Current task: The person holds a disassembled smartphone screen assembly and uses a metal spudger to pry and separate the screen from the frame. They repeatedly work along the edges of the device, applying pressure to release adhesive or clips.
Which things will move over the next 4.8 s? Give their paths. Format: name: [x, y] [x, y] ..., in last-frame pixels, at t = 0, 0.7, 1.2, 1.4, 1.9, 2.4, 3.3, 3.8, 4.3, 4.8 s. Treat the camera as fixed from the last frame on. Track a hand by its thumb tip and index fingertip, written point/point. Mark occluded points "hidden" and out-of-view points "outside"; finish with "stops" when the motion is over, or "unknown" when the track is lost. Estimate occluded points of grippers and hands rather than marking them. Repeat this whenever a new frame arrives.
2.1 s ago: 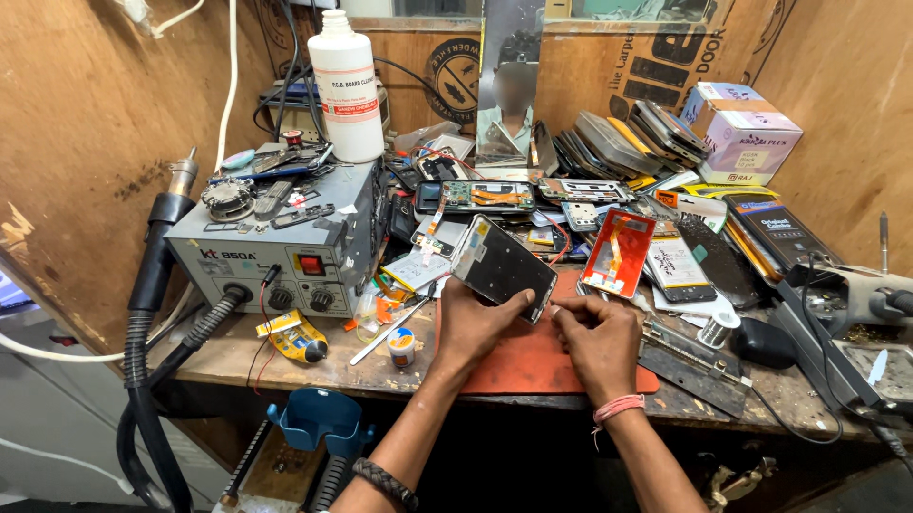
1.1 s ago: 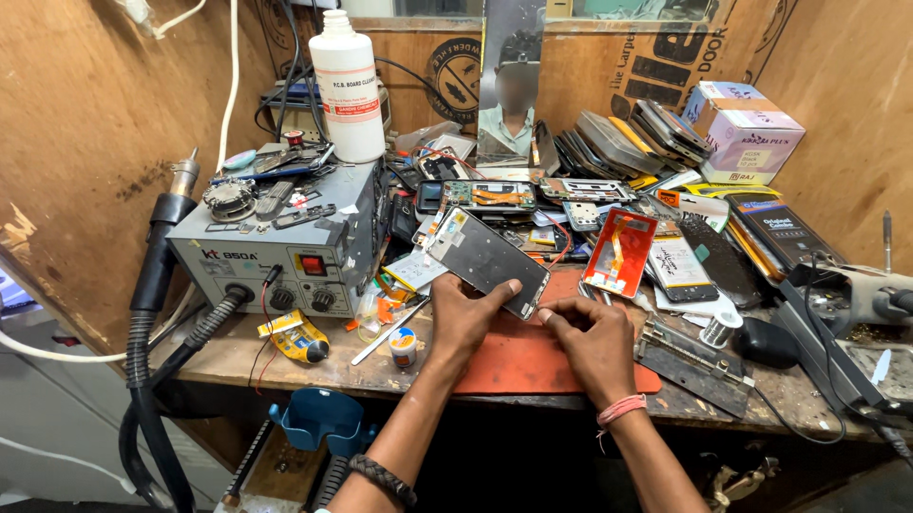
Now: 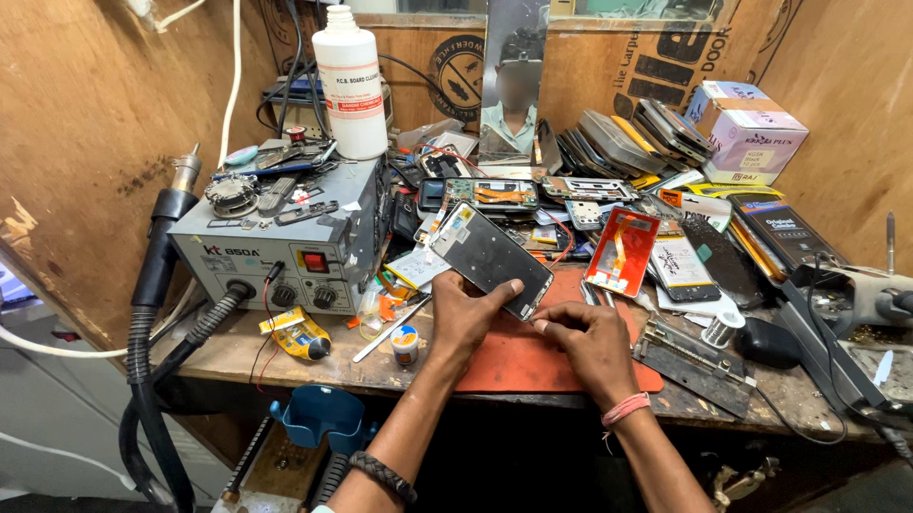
black smartphone screen assembly: [491, 259] [486, 259] [484, 259] [482, 259] [483, 256] [487, 256] [495, 266] [500, 272] [508, 275] [513, 283]
small silver scalpel blade: [534, 321] [536, 309] [536, 311] [536, 309] [532, 318] [534, 309] [546, 306] [552, 308] [559, 310] [559, 310]
left hand: [518, 284]/[512, 276] [516, 281]/[508, 276] [515, 281]/[510, 275] [513, 279]/[508, 274] [515, 279]/[507, 275] [504, 270]/[508, 271] [507, 274]/[503, 270] [500, 271]/[493, 268] [505, 279]/[497, 284] [509, 277]/[497, 275]
right hand: [542, 326]/[539, 321] [542, 314]/[540, 313] [543, 315]/[540, 311] [542, 315]/[541, 310] [537, 325]/[534, 320] [543, 317]/[542, 313] [550, 310]/[554, 308] [565, 303]/[566, 293] [591, 308]/[595, 289] [593, 313]/[599, 303]

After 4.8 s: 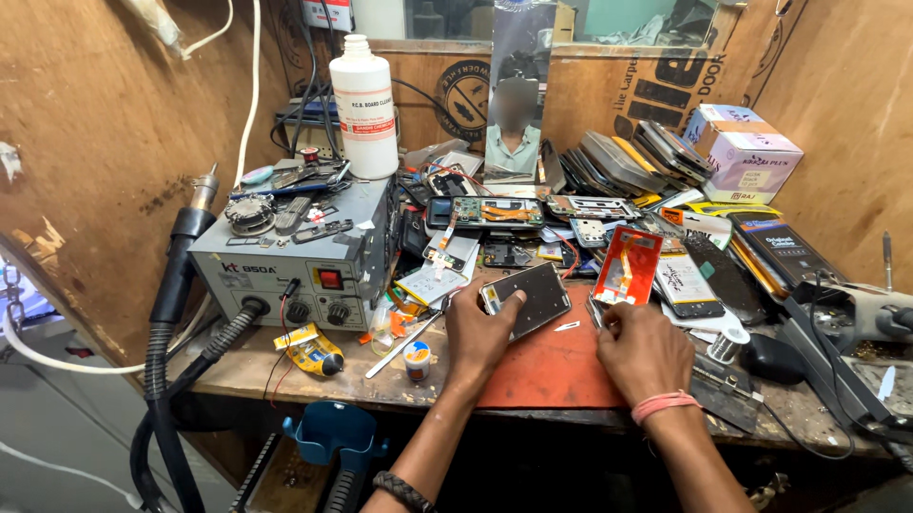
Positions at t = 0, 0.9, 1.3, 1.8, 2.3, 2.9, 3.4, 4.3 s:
metal spudger: hidden hidden hidden [606, 302] [626, 327] [648, 287] [612, 293] [602, 312]
red phone back cover with flex cable: [629, 266] [629, 266] [629, 266] [627, 264] [642, 282] [641, 292] stops
left hand: [521, 295]/[508, 293] [522, 293]/[509, 291] [521, 296]/[510, 290] [524, 298]/[513, 292] [532, 304]/[511, 285] stops
right hand: [603, 332]/[608, 321] [627, 333]/[644, 338] [615, 324]/[646, 327] [615, 314]/[636, 324] [621, 333]/[641, 353] [636, 292]/[655, 323] [593, 286]/[587, 290] [578, 304]/[575, 316]

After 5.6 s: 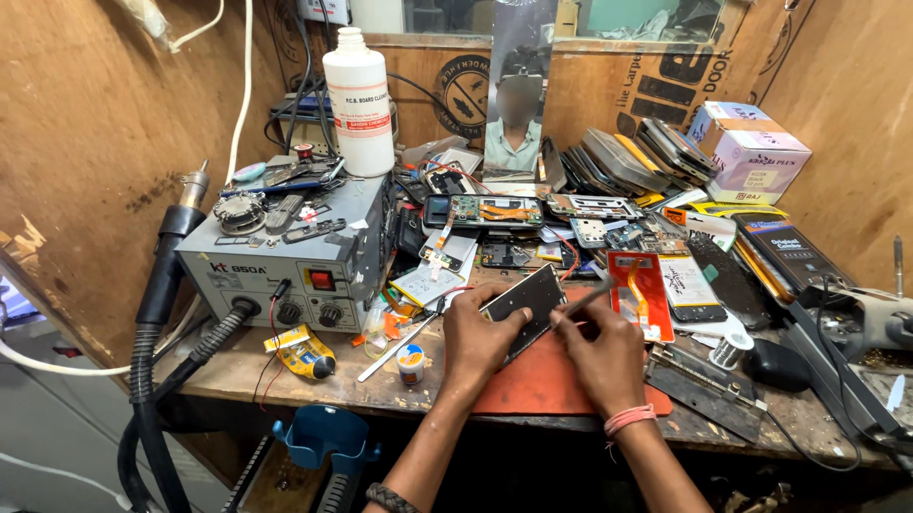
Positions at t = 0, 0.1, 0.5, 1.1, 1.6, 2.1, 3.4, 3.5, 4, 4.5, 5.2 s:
metal spudger: [586, 299] [598, 302] [597, 301] [589, 308] [552, 322] [575, 306] [604, 295] [580, 320] [590, 308] [593, 310] [602, 312]
right hand: [556, 315]/[564, 311] [566, 315]/[575, 321] [564, 309]/[568, 319] [563, 312]/[564, 309] [527, 342]/[527, 330] [551, 318]/[558, 317] [560, 313]/[567, 305] [543, 323]/[541, 315] [550, 316]/[552, 306] stops

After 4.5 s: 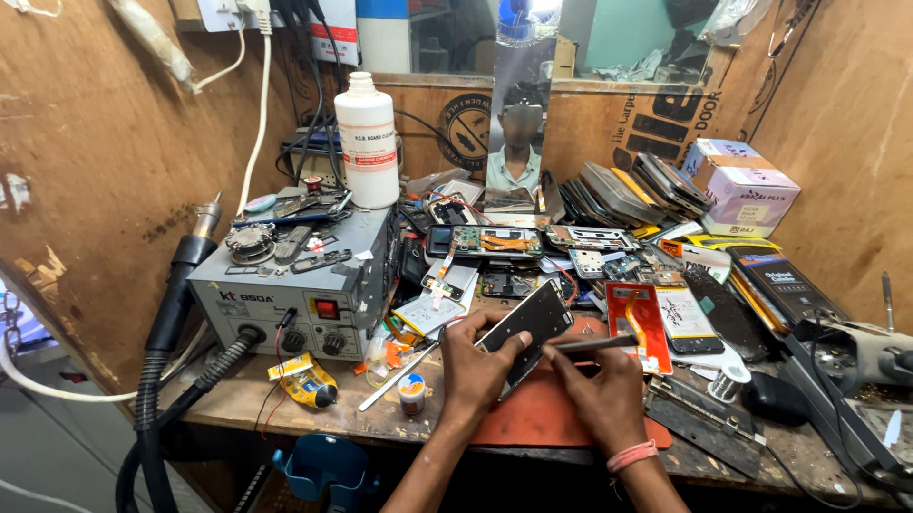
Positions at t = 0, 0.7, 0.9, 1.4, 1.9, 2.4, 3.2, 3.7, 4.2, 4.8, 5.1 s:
metal spudger: [592, 343] [601, 345] [606, 342] [592, 354] [584, 363] [619, 349] [583, 368] [614, 351] [564, 369] [548, 398] [569, 370]
right hand: [551, 353]/[552, 343] [553, 348]/[554, 337] [563, 339]/[570, 332] [543, 355]/[544, 343] [533, 377]/[530, 365] [572, 345]/[572, 334] [531, 382]/[528, 369] [563, 348]/[565, 338] [519, 373]/[523, 360] [504, 404]/[502, 387] [524, 373]/[526, 359]

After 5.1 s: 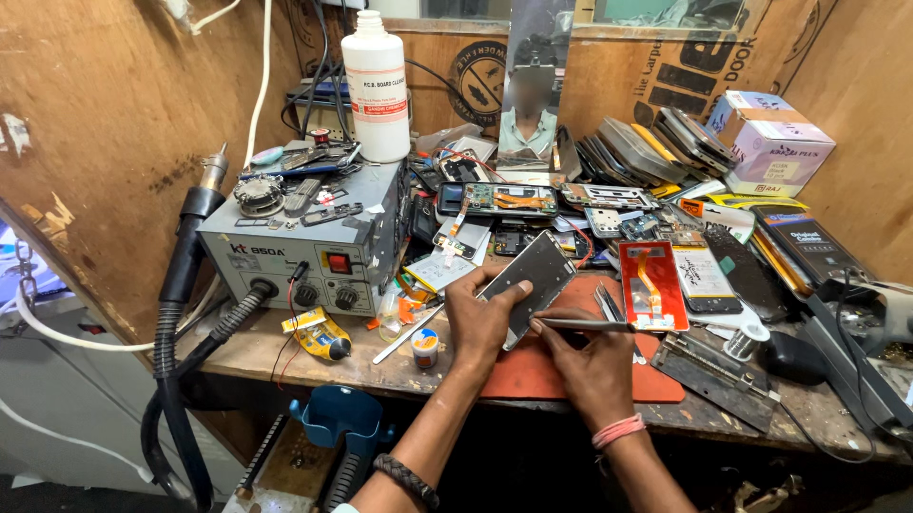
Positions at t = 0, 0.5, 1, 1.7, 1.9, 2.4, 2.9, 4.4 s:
metal spudger: [585, 325] [596, 308] [572, 341] [573, 339] [594, 312] [637, 276] [582, 298] [584, 299]
left hand: [526, 283]/[519, 276] [529, 286]/[518, 278] [531, 284]/[522, 274] [529, 285]/[519, 275] [533, 286]/[524, 275] [529, 276]/[514, 260] [542, 283]/[520, 256] [544, 297]/[536, 286]
right hand: [539, 327]/[541, 314] [556, 309]/[557, 297] [526, 344]/[528, 331] [530, 343]/[530, 331] [550, 317]/[551, 309] [590, 281]/[586, 291] [579, 300]/[606, 272] [572, 292]/[566, 302]

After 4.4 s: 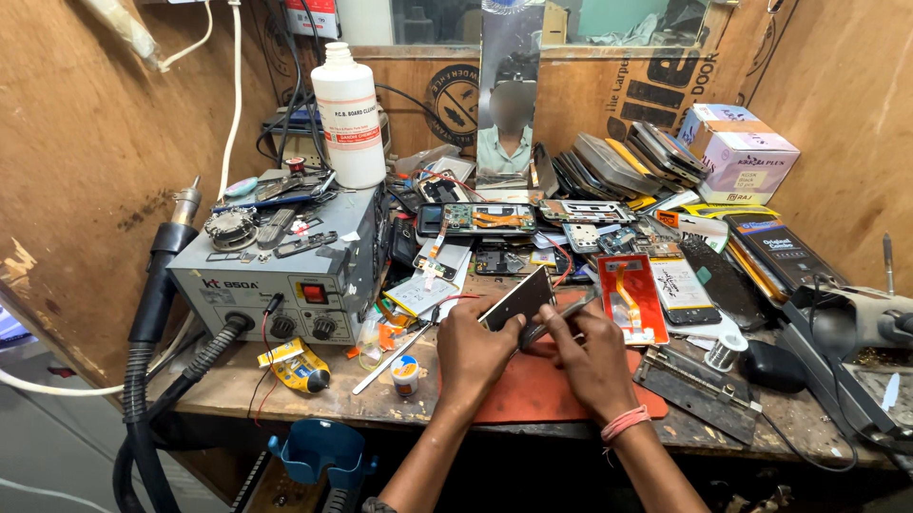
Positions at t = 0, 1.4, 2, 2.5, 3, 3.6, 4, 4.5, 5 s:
black smartphone screen assembly: [518, 308] [518, 308] [520, 304] [520, 312] [520, 316] [526, 320] [527, 327] [506, 292] [525, 299]
metal spudger: [559, 318] [587, 315] [562, 318] [583, 312] [577, 316] [607, 306] [600, 306] [607, 306] [614, 321]
left hand: [519, 318]/[511, 307] [517, 315]/[510, 300] [517, 315]/[509, 303] [519, 318]/[512, 303] [519, 318]/[510, 301] [524, 320]/[516, 307] [531, 323]/[523, 316] [504, 307]/[487, 283] [510, 303]/[499, 308]
right hand: [546, 312]/[542, 321] [560, 313]/[557, 317] [535, 324]/[529, 337] [550, 315]/[553, 330] [552, 314]/[553, 322] [586, 297]/[579, 283] [584, 299]/[574, 280] [593, 295]/[576, 282] [577, 308]/[591, 274]

